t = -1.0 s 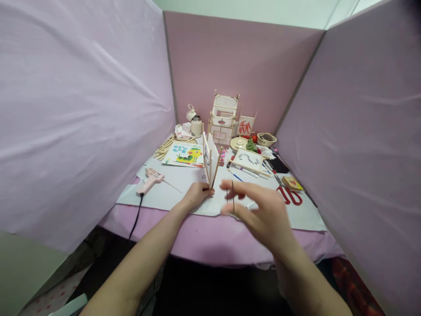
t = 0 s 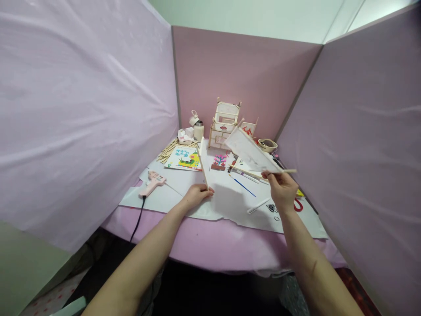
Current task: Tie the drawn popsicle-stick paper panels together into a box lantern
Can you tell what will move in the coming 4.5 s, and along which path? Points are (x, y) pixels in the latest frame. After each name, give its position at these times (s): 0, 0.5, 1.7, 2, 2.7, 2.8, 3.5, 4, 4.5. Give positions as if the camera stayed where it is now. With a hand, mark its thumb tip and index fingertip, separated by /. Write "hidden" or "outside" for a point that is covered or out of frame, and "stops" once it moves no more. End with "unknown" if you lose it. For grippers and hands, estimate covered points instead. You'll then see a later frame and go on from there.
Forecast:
stick-framed paper panel with bird drawing: (252, 153) (225, 180) (232, 175) (231, 178) (220, 170) stops
stick-framed paper panel with black ink drawing: (204, 163) (202, 162) (216, 162) (213, 173) (216, 172) (217, 172) (222, 170) (219, 170) (218, 170)
left hand: (213, 193)/(214, 194) (202, 197)/(198, 201) (215, 201)/(215, 203) (215, 201)/(215, 202) (214, 201)/(213, 204) (214, 201)/(213, 203) (231, 171)/(232, 164) (230, 169)/(228, 168) (230, 168)/(224, 170)
right hand: (268, 172)/(266, 172) (252, 191)/(246, 189) (249, 170)/(248, 166) (223, 157)/(223, 154) (218, 160)/(223, 159) (220, 160)/(226, 159) (229, 161)/(233, 160) (229, 160)/(231, 155) (225, 161)/(230, 157)

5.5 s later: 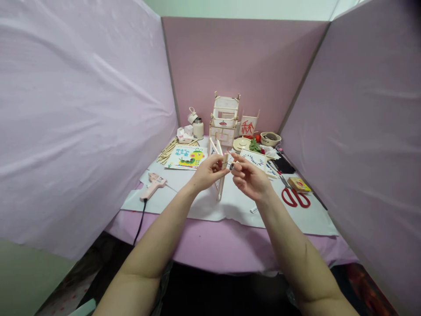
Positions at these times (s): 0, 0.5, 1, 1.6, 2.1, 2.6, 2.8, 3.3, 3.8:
black rubber band: (230, 164) (227, 160) (234, 164) (229, 163) (226, 163) (241, 168) (226, 165) (218, 165) (217, 166)
left hand: (230, 171)/(228, 164) (231, 170)/(229, 165) (232, 172)/(230, 163) (232, 172)/(230, 163) (231, 171)/(230, 163) (219, 199)/(219, 198) (218, 198)/(219, 200) stops
right hand: (240, 163)/(235, 154) (228, 164)/(226, 161) (245, 163)/(248, 161) (236, 165)/(230, 162) (233, 164)/(228, 165) (224, 196)/(219, 193) stops

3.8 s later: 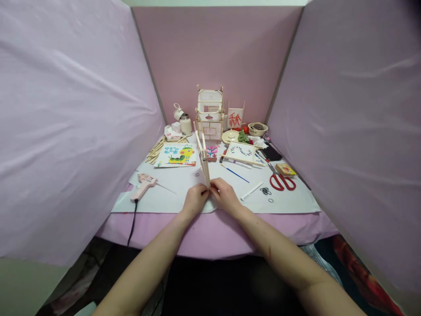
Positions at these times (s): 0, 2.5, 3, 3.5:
stick-framed paper panel with bird drawing: (205, 160) (194, 173) (194, 173) hidden
black rubber band: (205, 160) (169, 177) (170, 177) hidden
left hand: (209, 191)/(211, 194) (203, 185)/(206, 188) (204, 185)/(205, 187) unknown

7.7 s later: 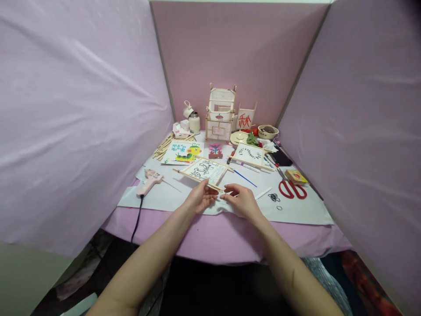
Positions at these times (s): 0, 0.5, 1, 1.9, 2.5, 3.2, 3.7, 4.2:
stick-framed paper panel with bird drawing: (205, 171) (206, 171) (208, 176) (213, 167) (210, 171) (213, 170) (212, 171) (212, 185)
black rubber band: (180, 172) (180, 173) (184, 179) (185, 179) (182, 181) (185, 183) (186, 184) (182, 188)
black rubber band: (230, 194) (225, 194) (223, 193) (231, 183) (233, 180) (233, 179) (233, 178) (217, 212)
left hand: (208, 180)/(216, 189) (210, 182)/(216, 189) (217, 186)/(223, 199) (226, 177)/(233, 174) (224, 183)/(232, 180) (228, 178)/(233, 175) (228, 181)/(234, 177) (212, 210)/(219, 210)
right hand: (221, 196)/(223, 188) (220, 196)/(220, 191) (223, 194)/(222, 197) (233, 194)/(229, 192) (235, 175)/(237, 179) (236, 185)/(232, 181) (237, 183)/(237, 181) (241, 178)/(241, 178)

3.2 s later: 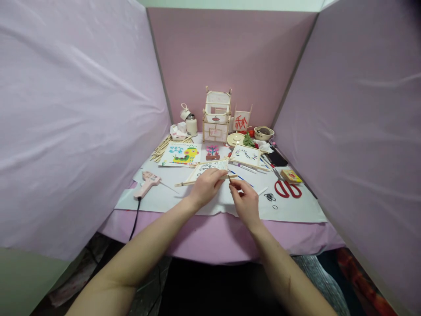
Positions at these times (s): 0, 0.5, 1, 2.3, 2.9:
stick-framed paper panel with bird drawing: (210, 171) (209, 172) (209, 186) (210, 184) (212, 183)
black rubber band: (182, 184) (183, 186) (179, 189) (185, 195) (189, 194)
black rubber band: (230, 180) (229, 179) (214, 213) hidden hidden
left hand: (224, 179)/(229, 176) (224, 181)/(231, 177) (209, 211)/(216, 210) (228, 205)/(229, 204) (230, 208)/(227, 206)
right hand: (232, 186)/(229, 182) (234, 183)/(234, 182) (237, 179)/(238, 179) (271, 211)/(268, 209) (274, 207)/(272, 208)

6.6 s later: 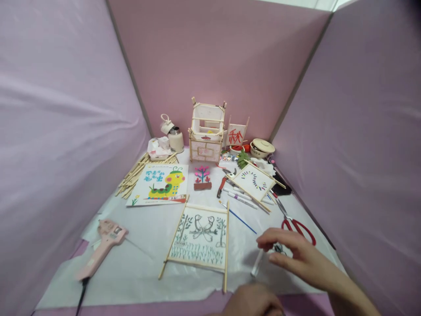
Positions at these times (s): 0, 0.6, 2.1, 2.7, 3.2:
stick-framed paper panel with bird drawing: (199, 236) (199, 236) (207, 229) (211, 229) (209, 245)
left hand: outside/(288, 315) outside (237, 273)/(236, 273) (248, 261)/(247, 261) (249, 292)/(253, 285)
right hand: (269, 256)/(259, 246) outside outside/(256, 294) (257, 292)/(257, 266) (275, 267)/(270, 251)

